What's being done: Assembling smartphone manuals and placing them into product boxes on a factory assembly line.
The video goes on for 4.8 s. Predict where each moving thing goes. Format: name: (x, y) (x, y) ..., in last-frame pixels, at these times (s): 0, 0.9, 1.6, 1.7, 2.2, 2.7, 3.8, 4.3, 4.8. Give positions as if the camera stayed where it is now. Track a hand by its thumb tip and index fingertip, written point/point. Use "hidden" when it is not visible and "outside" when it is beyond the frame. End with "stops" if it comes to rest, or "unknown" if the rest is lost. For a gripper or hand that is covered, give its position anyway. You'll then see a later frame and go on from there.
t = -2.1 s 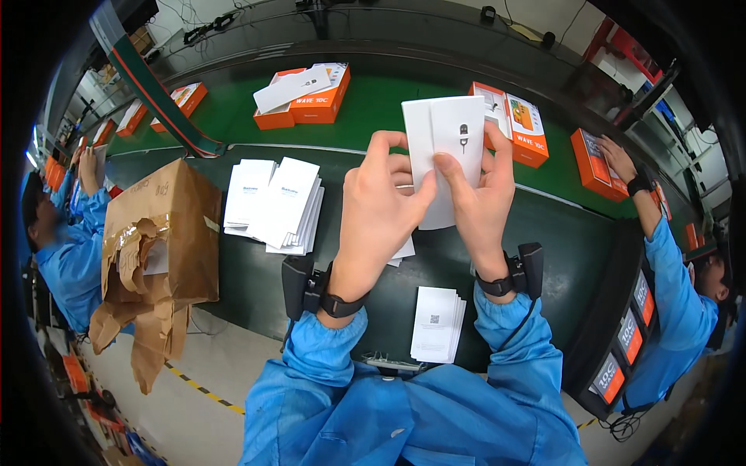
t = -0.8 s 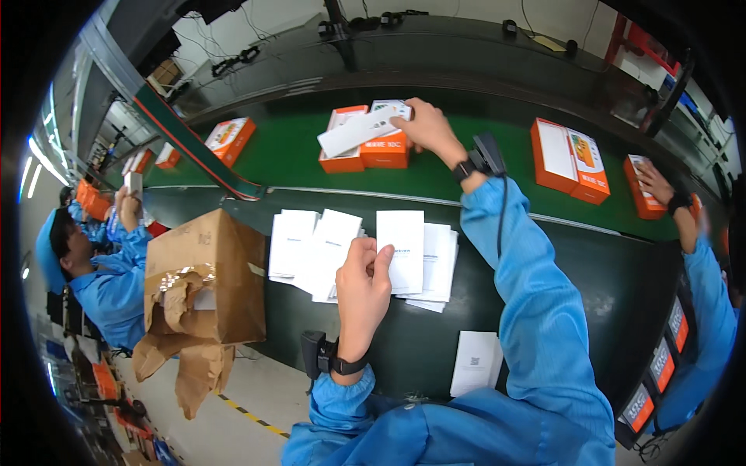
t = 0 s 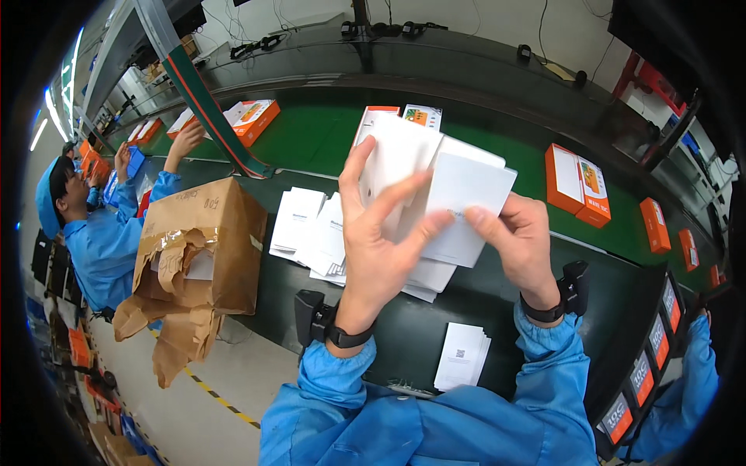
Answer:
white cardboard document sleeve: (410, 163) (488, 216) (467, 223) (459, 224) (456, 229) (452, 215) (410, 218) (437, 223) (442, 227)
white manual booklet: (466, 210) (460, 248) (443, 235) (452, 239) (462, 247) (449, 247) hidden hidden hidden
left hand: (444, 221)/(405, 161) (448, 228)/(424, 192) (391, 194)/(406, 175) (381, 192)/(415, 180) (400, 198)/(428, 187) (401, 198)/(392, 180) (386, 195)/(369, 187) (435, 231)/(408, 201) (434, 240)/(418, 216)
right hand: (468, 216)/(447, 205) (465, 253)/(473, 233) (501, 222)/(538, 179) (509, 216)/(539, 172) (462, 234)/(481, 193) (465, 245)/(474, 231) (411, 263)/(424, 211) (438, 236)/(465, 192) (439, 226)/(467, 195)

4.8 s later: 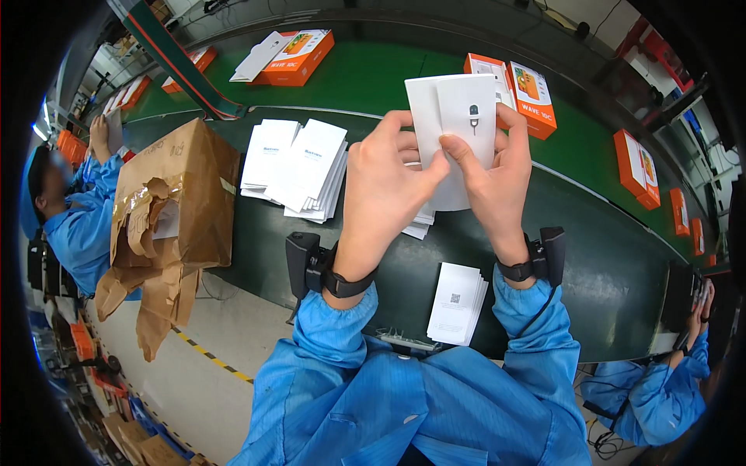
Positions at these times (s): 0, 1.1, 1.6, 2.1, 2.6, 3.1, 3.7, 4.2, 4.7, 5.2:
white cardboard document sleeve: (452, 130) (539, 79) (573, 134) stops
white cardboard document sleeve: (260, 56) (260, 56) (260, 56) (263, 2) outside (409, 84) (436, 101) (396, 107) (316, 112) (351, 139)
white manual booklet: hidden (421, 176) (421, 176) (379, 130) (324, 75) (467, 162) (415, 140) (381, 135) hidden hidden
left hand: (437, 153)/(414, 124) (427, 163)/(415, 136) (404, 167)/(376, 149) (406, 170)/(385, 157) (284, 105)/(295, 102) (411, 177)/(371, 139) (389, 221)/(373, 164) (365, 200)/(346, 152) (362, 137)/(342, 129) (371, 167)/(356, 157)
right hand: (443, 136)/(479, 102) (533, 113)/(531, 104) (354, 34)/(360, 35) (312, 26)/(323, 23) (391, 102)/(359, 85) (461, 160)/(448, 139) (423, 151)/(426, 140) (413, 140)/(447, 99) (391, 143)/(404, 94) (382, 149)/(412, 118)

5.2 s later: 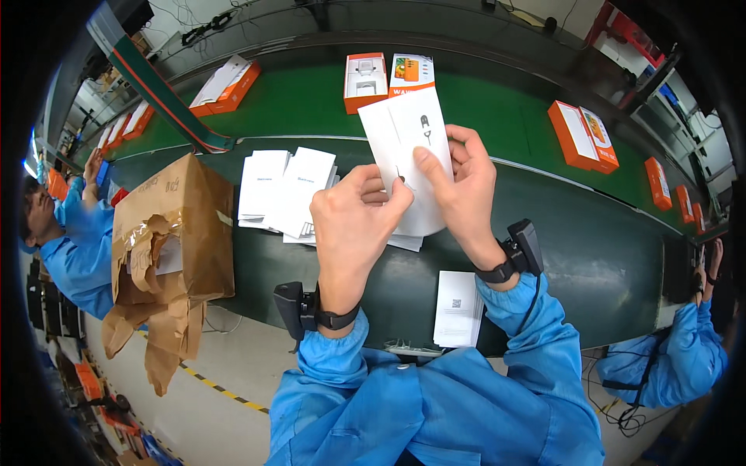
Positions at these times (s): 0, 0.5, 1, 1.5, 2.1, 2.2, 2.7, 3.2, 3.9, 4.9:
white cardboard document sleeve: (408, 151) (394, 119) (378, 70) hidden hidden hidden hidden hidden hidden hidden
stack of white booklets with QR code: (458, 309) (458, 309) (458, 309) (458, 309) (468, 300) (470, 302) (441, 316) (440, 316) (423, 320) (419, 323)
left hand: (395, 182)/(376, 172) (359, 171)/(354, 179) (319, 252)/(303, 241) (392, 275)/(383, 268) (472, 311)/(468, 271) (474, 312)/(470, 278) (452, 309)/(442, 273) (446, 311)/(435, 277) (432, 303)/(423, 279) (426, 301)/(421, 280)
right hand: (406, 162)/(430, 128) (432, 113)/(437, 102) (383, 95)/(371, 84) (421, 158)/(422, 138) (495, 314)/(496, 306) (494, 322)/(493, 315) (436, 341)/(458, 303) (429, 348)/(454, 305) (422, 350)/(434, 304) (468, 319)/(472, 295)

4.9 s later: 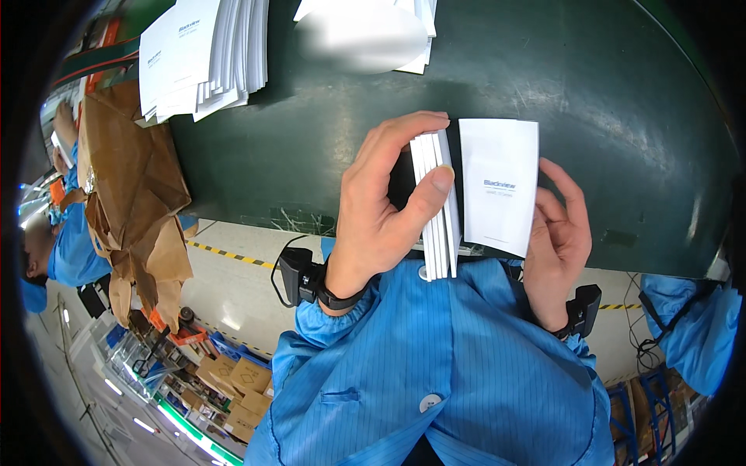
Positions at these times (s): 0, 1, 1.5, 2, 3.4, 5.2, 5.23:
stack of white booklets with QR code: (436, 204) (386, 186) (344, 65) outside hidden hidden hidden
pile of white manual booklets: (373, 29) (373, 29) (373, 29) outside (365, 48) (333, 31) (332, 31)
left hand: (444, 173)/(434, 123) (348, 194)/(332, 132) (354, 101)/(313, 36) outside (319, 136)/outside (166, 179)/(172, 129) (170, 182)/(173, 134)
right hand: (529, 206)/(540, 159) (488, 235)/(531, 118) (382, 123)/(395, 63) outside (310, 117)/outside (296, 60)/(247, 2) (295, 66)/(251, 5)

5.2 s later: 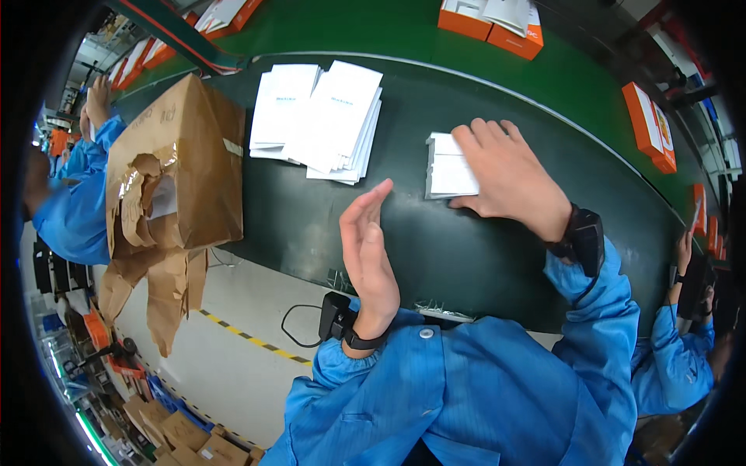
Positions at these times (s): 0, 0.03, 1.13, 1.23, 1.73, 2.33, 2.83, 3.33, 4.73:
white cardboard document sleeve: (509, 12) (509, 12) (509, 12) (509, 12) (509, 12) (627, 57) hidden (702, 129) hidden
white manual booklet: hidden hidden (457, 96) (440, 94) (470, 98) (525, 106) (695, 114) (675, 139) hidden
pile of white manual booklets: (452, 165) (452, 165) (449, 108) (440, 105) (340, 109) stops
left hand: (359, 225)/(368, 188) (361, 229)/(366, 192) (387, 215)/(387, 195) (385, 216)/(385, 197) (472, 129)/(435, 93) (507, 112)/(483, 95) (671, 98)/(657, 82) (650, 111)/(613, 33) (574, 2)/outside
right hand: (461, 188)/(459, 140) (458, 191)/(458, 142) (448, 70)/(428, 84) (434, 70)/(418, 86) (484, 56)/(517, 106) (616, 45)/(614, 48) (713, 146)/(692, 123) (677, 149)/(670, 143) (663, 56)/(628, 23)

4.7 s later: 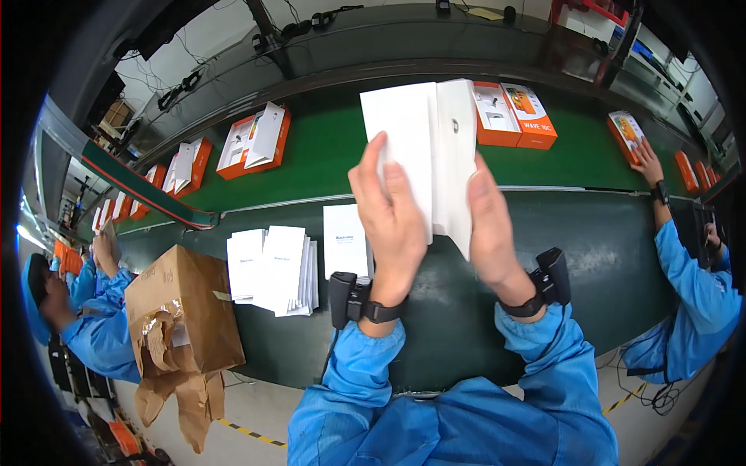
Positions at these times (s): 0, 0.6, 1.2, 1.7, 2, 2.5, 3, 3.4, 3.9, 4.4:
white cardboard document sleeve: (420, 157) (359, 187) (321, 186) (463, 90) (462, 93) (456, 98) (448, 106) (448, 106) (448, 106) hidden
white cardboard document sleeve: (265, 135) (265, 135) (265, 135) (265, 135) (265, 135) (265, 135) (273, 125) (280, 113) (212, 146) (245, 169)
white manual booklet: (344, 239) (344, 239) (344, 239) (344, 239) (344, 239) (344, 239) (344, 239) (276, 232) (257, 160) (281, 170)
left hand: (391, 162)/(356, 135) (356, 201)/(335, 183) (316, 197)/(310, 190) (254, 210)/(245, 192) (240, 228)/(232, 210) (225, 256)/(206, 232) (217, 278)/(201, 271) (194, 261)/(189, 257) (145, 226)/(132, 216) (153, 228)/(155, 213)
right hand: (471, 172)/(455, 130) (346, 205)/(382, 158) (346, 205)/(354, 168) (476, 105)/(478, 97) (456, 113)/(470, 113) (349, 89)/(376, 83) (227, 142)/(230, 114) (215, 160)/(212, 139) (161, 210)/(162, 208) (182, 211)/(182, 209)

